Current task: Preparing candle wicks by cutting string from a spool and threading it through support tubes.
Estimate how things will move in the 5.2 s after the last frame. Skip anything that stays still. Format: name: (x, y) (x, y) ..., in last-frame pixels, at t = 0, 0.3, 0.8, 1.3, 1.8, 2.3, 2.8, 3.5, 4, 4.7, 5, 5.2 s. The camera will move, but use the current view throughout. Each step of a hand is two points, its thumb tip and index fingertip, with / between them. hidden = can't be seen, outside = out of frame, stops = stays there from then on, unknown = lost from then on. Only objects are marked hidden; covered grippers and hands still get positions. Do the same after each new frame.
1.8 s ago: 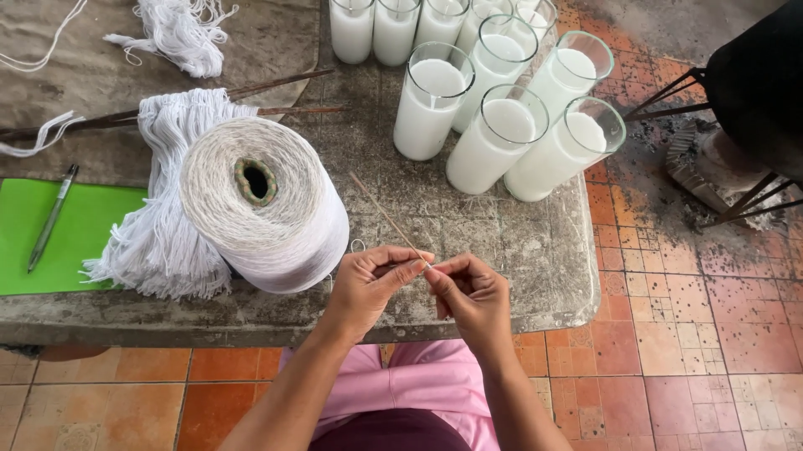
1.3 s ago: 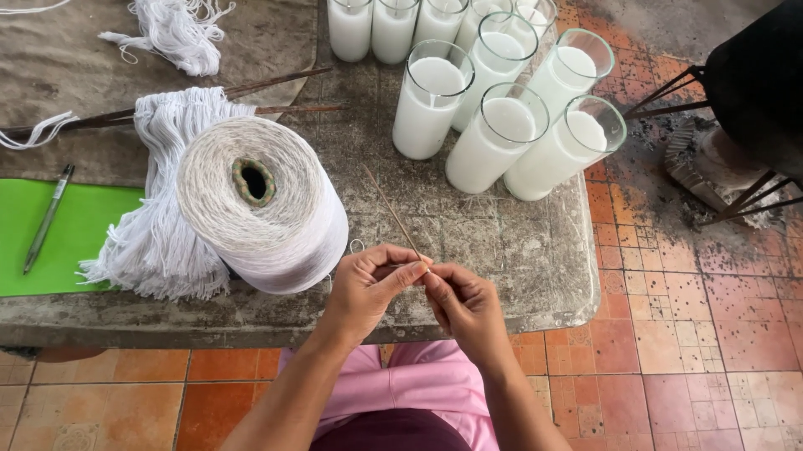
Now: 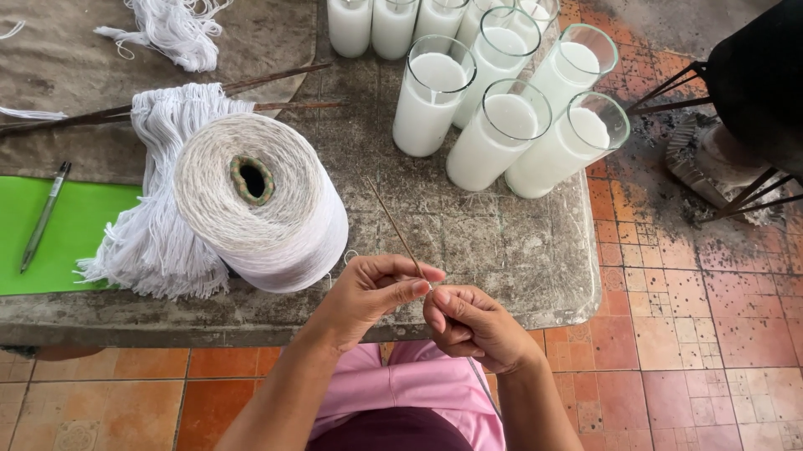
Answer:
thin stick wrapped in white wick string: (428, 282) (429, 265) (429, 272) (427, 280) (422, 288) (425, 295) (422, 280) (458, 289) (456, 298) (446, 282) (443, 280) (459, 280)
left hand: (429, 289)/(439, 278) (429, 259)/(428, 251) (428, 261)/(433, 253) (422, 272)/(433, 261) (420, 276)/(428, 267) (419, 279)/(426, 269) (422, 268)/(417, 265) (423, 265)/(422, 258) (420, 267)/(428, 262) (413, 268)/(415, 262) (413, 264)/(414, 255) (413, 262)/(415, 253)
right hand: (440, 296)/(442, 329) (430, 273)/(418, 289) (436, 268)/(423, 291) (437, 279)/(433, 309) (434, 288)/(437, 321) (435, 293)/(441, 328) (425, 285)/(430, 286) (421, 272)/(429, 273) (415, 282)/(426, 276) (423, 271)/(422, 275) (414, 279)/(429, 264) (426, 265)/(435, 266)

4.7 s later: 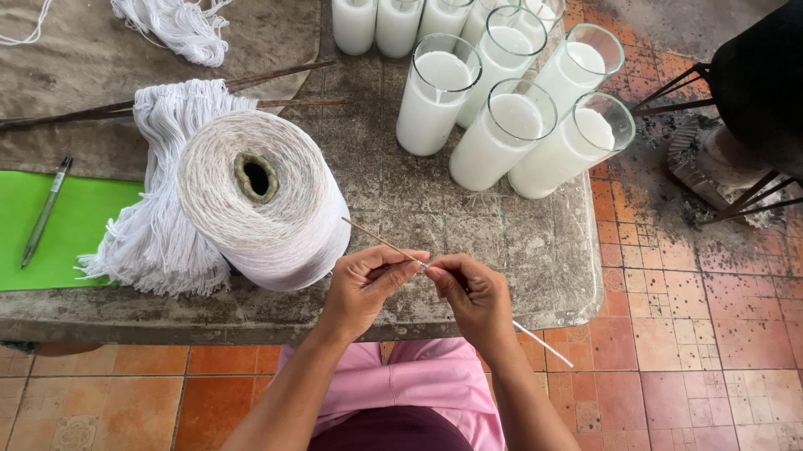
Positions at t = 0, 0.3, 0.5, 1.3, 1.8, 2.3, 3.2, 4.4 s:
thin stick wrapped in white wick string: (449, 281) (447, 278) (463, 278) (451, 290) (445, 287) (458, 292) (447, 284) (439, 313)
left hand: (417, 266)/(418, 260) (416, 262)/(418, 253) (417, 260)/(418, 251) (426, 266)/(430, 254) (426, 268)/(429, 255) (420, 269)/(420, 261) (417, 261)/(415, 255) (425, 277)/(415, 282)
right hand: (427, 269)/(425, 273) (417, 278)/(432, 262) (429, 263)/(438, 264) (437, 275)/(426, 287) (431, 274)/(424, 283) (426, 272)/(424, 273) (426, 272)/(421, 263) (432, 281)/(423, 309)

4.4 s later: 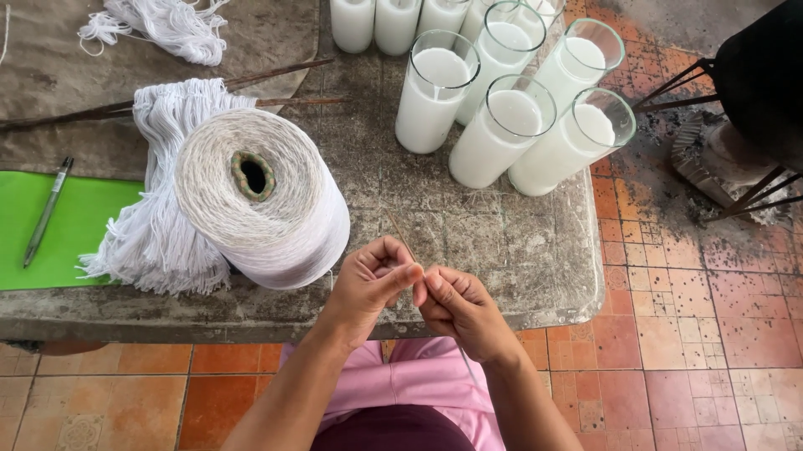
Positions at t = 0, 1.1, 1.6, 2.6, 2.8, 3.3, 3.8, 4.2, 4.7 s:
thin stick wrapped in white wick string: (439, 304) (443, 310) (446, 317) (449, 327) (451, 327) (469, 307) (464, 307) (474, 306) (464, 313)
left hand: (425, 268)/(415, 273) (419, 277)/(430, 238) (421, 280)/(430, 235) (414, 278)/(405, 282) (422, 279)/(435, 270) (435, 271)/(419, 272) (429, 266)/(420, 265) (423, 264)/(419, 263) (425, 267)/(413, 268)
right hand: (432, 273)/(423, 300) (440, 287)/(438, 316) (440, 295)/(438, 326) (438, 303)/(445, 336) (440, 302)/(450, 338) (412, 283)/(423, 276) (431, 277)/(426, 283) (435, 270)/(431, 276) (427, 283)/(420, 282)

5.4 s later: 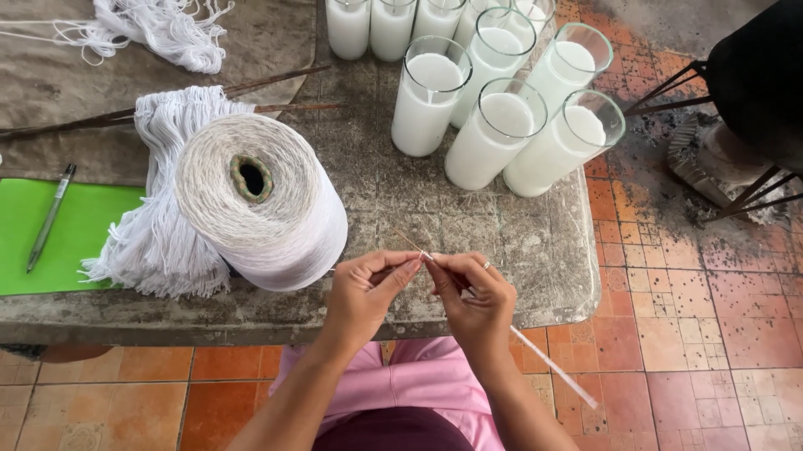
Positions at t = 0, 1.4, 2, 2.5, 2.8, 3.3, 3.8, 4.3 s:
thin stick wrapped in white wick string: (488, 307) (444, 320) (441, 319) (447, 317) (445, 316) (445, 320) (482, 333) (472, 330)
left hand: (417, 264)/(418, 252) (409, 281)/(418, 269) (413, 280)/(399, 286) (417, 274)/(401, 280) (412, 276)/(419, 259) (401, 278)/(414, 256) (381, 250)/(392, 248) (402, 259)/(407, 253)
right hand: (427, 265)/(431, 264) (425, 286)/(411, 301) (418, 294)/(402, 314) (420, 295)/(409, 306) (426, 291)/(415, 313) (425, 294)/(418, 321) unknown

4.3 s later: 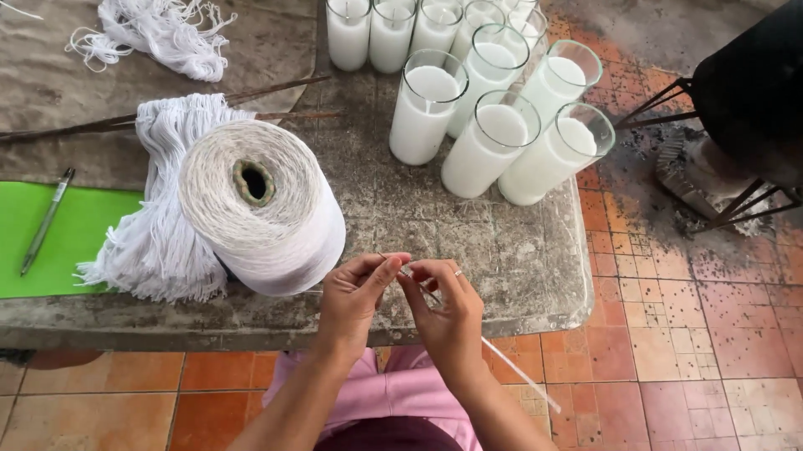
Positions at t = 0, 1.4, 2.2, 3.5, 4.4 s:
thin stick wrapped in white wick string: (469, 328) (450, 324) (469, 331) (440, 327) (401, 318)
left hand: (400, 257)/(405, 252) (397, 272)/(401, 263) (403, 277)/(405, 269) (378, 282)/(381, 274) (309, 298)/(322, 280)
right hand: (402, 279)/(411, 273) (414, 275)/(410, 299) (407, 284)/(409, 288) (379, 301)/(379, 298) (336, 307)/(341, 303)

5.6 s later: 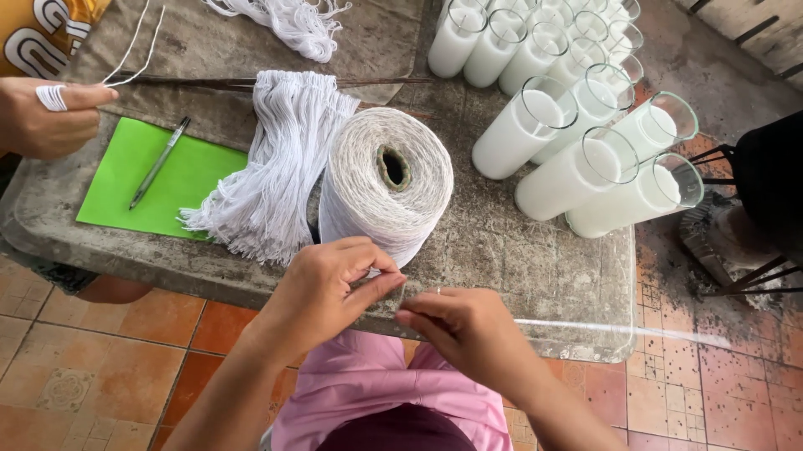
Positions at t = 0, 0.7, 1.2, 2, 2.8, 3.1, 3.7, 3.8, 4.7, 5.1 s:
thin stick wrapped in white wick string: (552, 323) (525, 364) (472, 346) (491, 333) (481, 345) (503, 347) (477, 349) (481, 349) (436, 339) (438, 345)
left hand: (403, 284)/(393, 284) (397, 308)/(391, 307) (388, 304)/(391, 302) (360, 275)/(362, 272) (374, 322)/(377, 318) (382, 302)/(377, 302) (399, 303)/(394, 292) (398, 298)/(394, 292) (369, 323)/(373, 334) (375, 318)/(376, 332)
right hand: (398, 317)/(407, 320) (397, 317)/(404, 334) (404, 286)/(411, 285) (387, 324)/(390, 321) (379, 331)/(403, 342) (396, 306)/(404, 312) (400, 290)/(403, 286) (401, 292)/(402, 288) (405, 292)/(398, 287) (398, 296)/(396, 295)

